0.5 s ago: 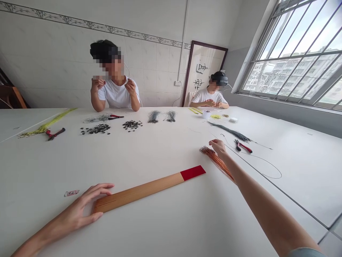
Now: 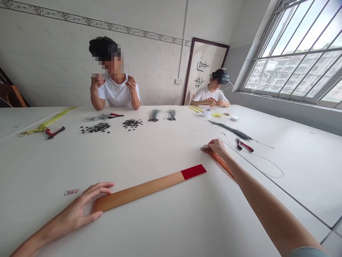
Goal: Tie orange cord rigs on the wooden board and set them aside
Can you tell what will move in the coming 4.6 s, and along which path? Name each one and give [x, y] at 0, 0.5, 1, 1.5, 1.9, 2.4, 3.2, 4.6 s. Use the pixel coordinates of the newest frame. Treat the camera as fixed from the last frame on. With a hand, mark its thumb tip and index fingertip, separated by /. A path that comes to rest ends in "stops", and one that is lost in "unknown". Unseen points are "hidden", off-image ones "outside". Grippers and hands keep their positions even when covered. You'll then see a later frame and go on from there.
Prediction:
orange cord with metal hook: hidden hidden hidden hidden hidden [230, 164] [179, 172] [160, 191]

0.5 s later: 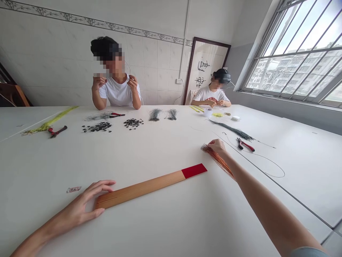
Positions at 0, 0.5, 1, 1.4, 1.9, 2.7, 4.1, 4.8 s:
orange cord with metal hook: hidden hidden hidden hidden [231, 163] [179, 169] [160, 189] [159, 187]
right hand: [208, 147]/[210, 146] [210, 146]/[211, 146] [212, 145]/[213, 145] [212, 147]/[212, 146] [211, 140]/[214, 142] [139, 163]/[140, 164] [105, 200]/[99, 207] [111, 194]/[107, 201]

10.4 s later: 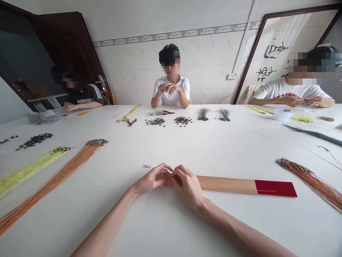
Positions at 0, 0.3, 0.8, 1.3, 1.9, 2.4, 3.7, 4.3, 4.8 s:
left hand: [170, 181]/[174, 174] [170, 181]/[174, 174] [169, 181]/[174, 174] [163, 176]/[168, 171] [163, 182]/[169, 177] [167, 183]/[171, 177] [167, 179]/[170, 178] stops

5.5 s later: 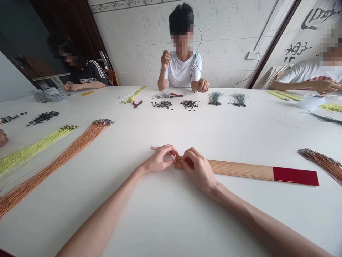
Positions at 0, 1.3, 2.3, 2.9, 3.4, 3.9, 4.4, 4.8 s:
left hand: [176, 161]/[179, 160] [168, 162]/[179, 159] [168, 162]/[178, 161] [168, 162]/[177, 160] [167, 162]/[177, 160] [167, 162]/[176, 160] [169, 160]/[175, 161] [171, 159]/[174, 160]

